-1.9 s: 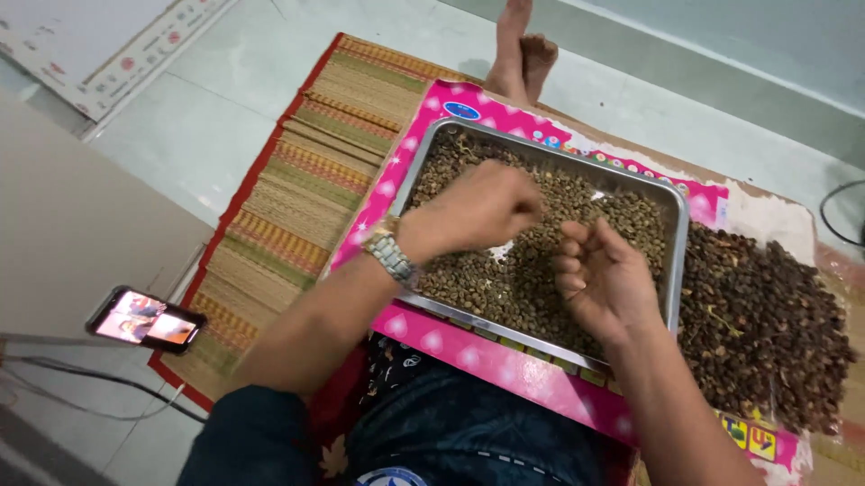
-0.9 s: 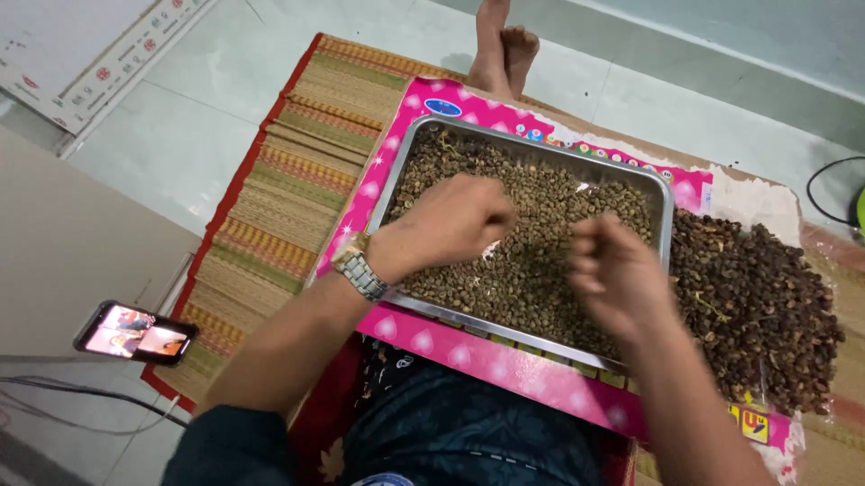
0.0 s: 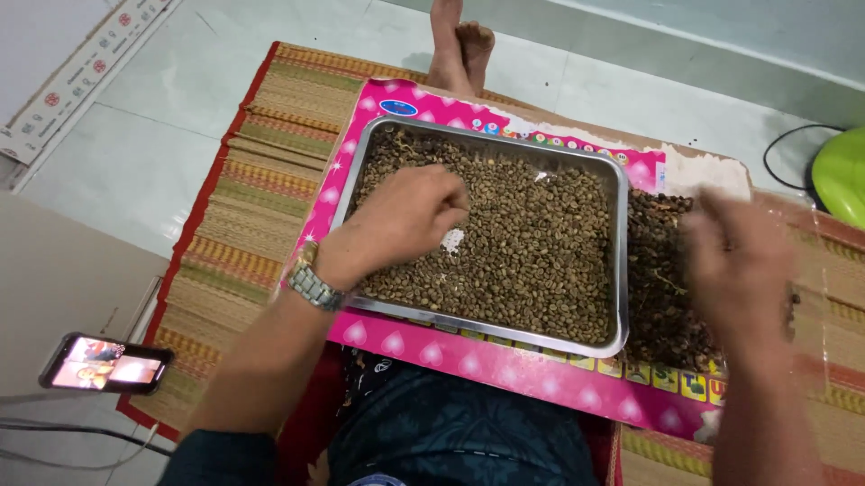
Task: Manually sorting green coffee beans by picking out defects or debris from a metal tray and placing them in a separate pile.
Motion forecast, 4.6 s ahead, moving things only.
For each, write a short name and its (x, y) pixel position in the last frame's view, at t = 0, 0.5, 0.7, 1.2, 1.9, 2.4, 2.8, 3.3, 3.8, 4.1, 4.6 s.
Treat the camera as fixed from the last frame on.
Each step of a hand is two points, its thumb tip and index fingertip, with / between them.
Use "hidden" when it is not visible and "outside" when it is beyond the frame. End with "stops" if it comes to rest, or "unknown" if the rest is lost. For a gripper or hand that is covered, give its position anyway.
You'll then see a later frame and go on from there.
left hand: (454, 212)/(449, 216) (468, 232)/(469, 219) (411, 238)/(413, 232) (402, 247)/(406, 244) (403, 254)/(411, 249) (404, 258)/(409, 251) (403, 257)/(406, 253) (409, 258)/(410, 254) stops
right hand: (694, 220)/(706, 191) (539, 205)/(517, 218) (469, 277)/(464, 262) (481, 259)/(481, 256) (464, 260)/(458, 258) (447, 271)/(446, 269) (480, 202)/(478, 207) (449, 239)/(451, 248) (456, 260)/(456, 260) (512, 212)/(503, 213) (460, 269)/(453, 264)

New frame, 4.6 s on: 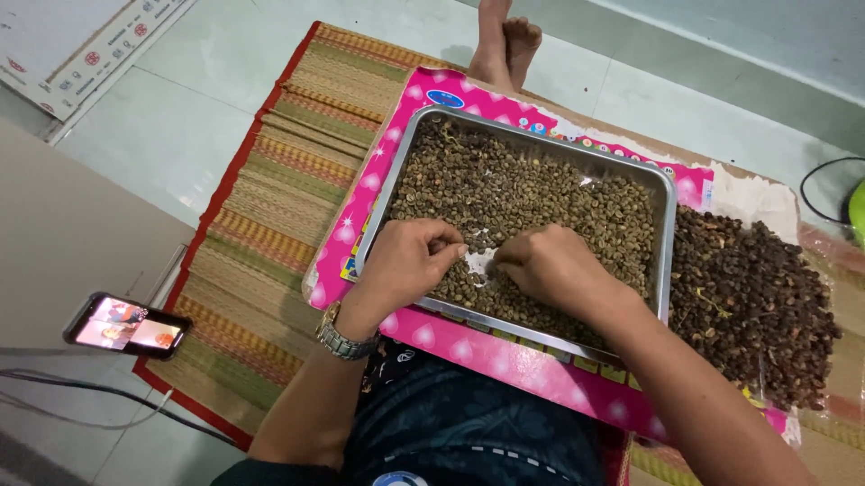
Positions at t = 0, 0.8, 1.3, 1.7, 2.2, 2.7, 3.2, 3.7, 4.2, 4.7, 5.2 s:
left hand: (458, 252)/(462, 247) (458, 256)/(461, 249) (469, 261)/(477, 255) (479, 270)/(481, 273) (473, 244)/(480, 249) (464, 261)/(467, 271) (470, 235)/(465, 247) (466, 254)/(465, 266) (546, 236)/(555, 235) (473, 231)/(475, 235) (464, 226)/(464, 225)
right hand: (501, 267)/(494, 261) (563, 216)/(555, 217) (580, 206)/(561, 207) (573, 203)/(546, 216) (569, 209)/(541, 225) (572, 209)/(540, 224) (574, 211)/(537, 224) (577, 210)/(539, 223) (565, 209)/(533, 226) outside/(847, 227) (764, 256)/(762, 241)

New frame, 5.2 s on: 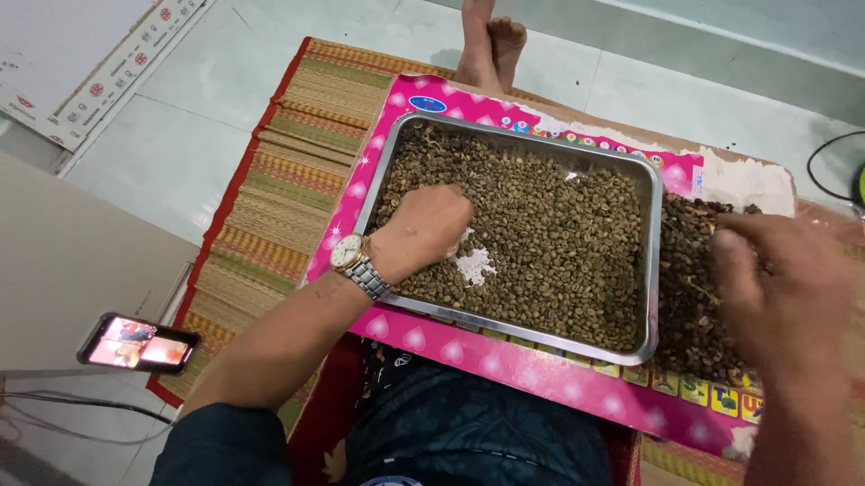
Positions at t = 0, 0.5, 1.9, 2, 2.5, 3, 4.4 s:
left hand: (446, 227)/(446, 226) (439, 229)/(441, 217) (526, 227)/(526, 233) (533, 220)/(536, 227) (464, 251)/(460, 252) (445, 245)/(452, 244) (493, 227)/(490, 242)
right hand: (736, 239)/(733, 225) (482, 263)/(485, 256) (553, 204)/(525, 228) (572, 210)/(542, 219) (781, 225)/(767, 221) (500, 249)/(505, 243) (582, 198)/(582, 198)

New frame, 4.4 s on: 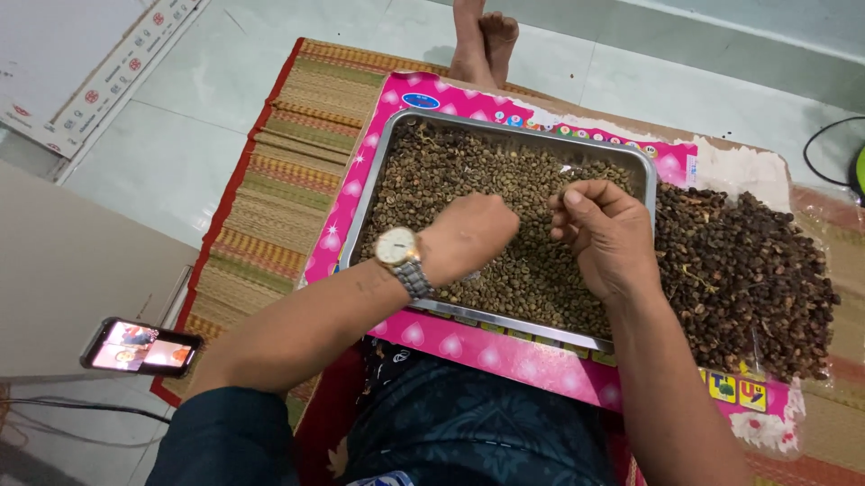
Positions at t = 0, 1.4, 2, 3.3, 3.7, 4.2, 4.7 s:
left hand: (485, 223)/(483, 237) (468, 229)/(473, 225) (432, 241)/(435, 235) (454, 230)/(455, 243) (462, 247)/(462, 253) (419, 248)/(426, 243) (414, 247)/(421, 240)
right hand: (572, 191)/(573, 191) (842, 172)/(776, 179) (483, 299)/(468, 291) (531, 269)/(521, 249) (529, 266)/(521, 250) (519, 273)/(512, 262) (490, 265)/(489, 266)

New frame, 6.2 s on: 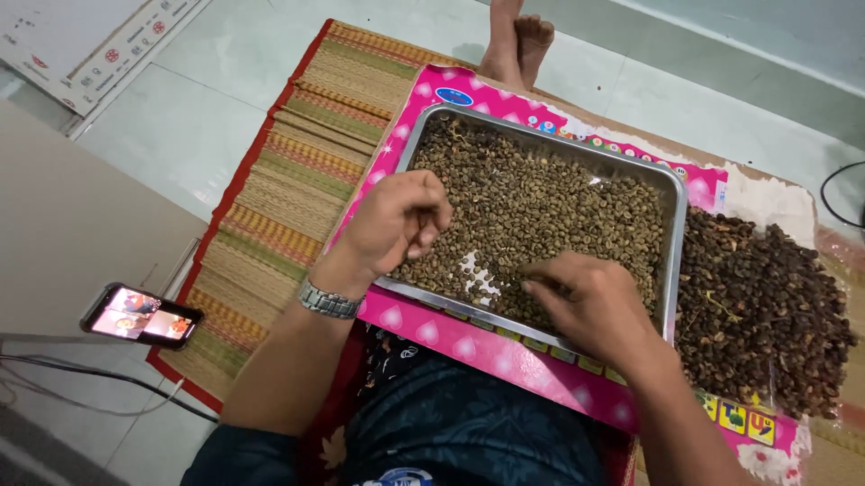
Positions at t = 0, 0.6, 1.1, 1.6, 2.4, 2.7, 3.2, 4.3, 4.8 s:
small bunch of dark defective coffee beans: hidden hidden hidden (581, 245) (572, 264) (572, 263) hidden hidden hidden
left hand: (437, 191)/(433, 203) (374, 178)/(367, 201) (440, 205)/(426, 223) (443, 256)/(453, 259) (463, 265)/(463, 266) (465, 267)/(467, 264) (389, 245)/(384, 249) (417, 242)/(420, 242) (402, 260)/(403, 258)
right hand: (530, 289)/(525, 277) (441, 278)/(449, 275) (558, 224)/(549, 222) (602, 204)/(586, 226) (580, 219)/(562, 237) (582, 218)/(564, 238) (603, 226)/(583, 252) (588, 232)/(565, 259) (583, 232)/(564, 257)

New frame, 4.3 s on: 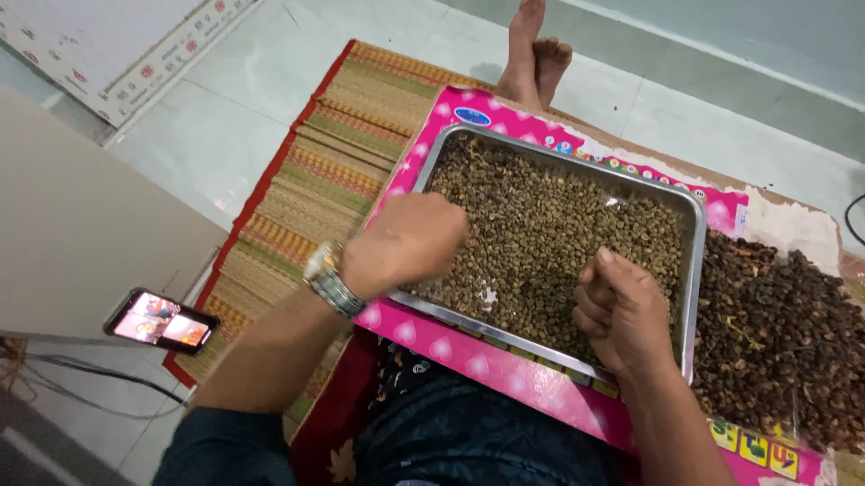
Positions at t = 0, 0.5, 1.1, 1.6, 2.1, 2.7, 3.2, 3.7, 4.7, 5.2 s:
left hand: (435, 253)/(437, 254) (419, 270)/(420, 268) (623, 277)/(643, 273) (448, 245)/(463, 245) (435, 269)/(431, 269) (446, 250)/(441, 253) (447, 251)/(444, 253) (460, 265)/(457, 265) (447, 258)/(452, 258) (453, 273)/(451, 269)
right hand: (608, 251)/(584, 277) (603, 250)/(583, 275) (628, 246)/(608, 242) outside/(841, 266) (701, 294)/(703, 272) (560, 303)/(564, 298) (561, 297)/(565, 297) stops

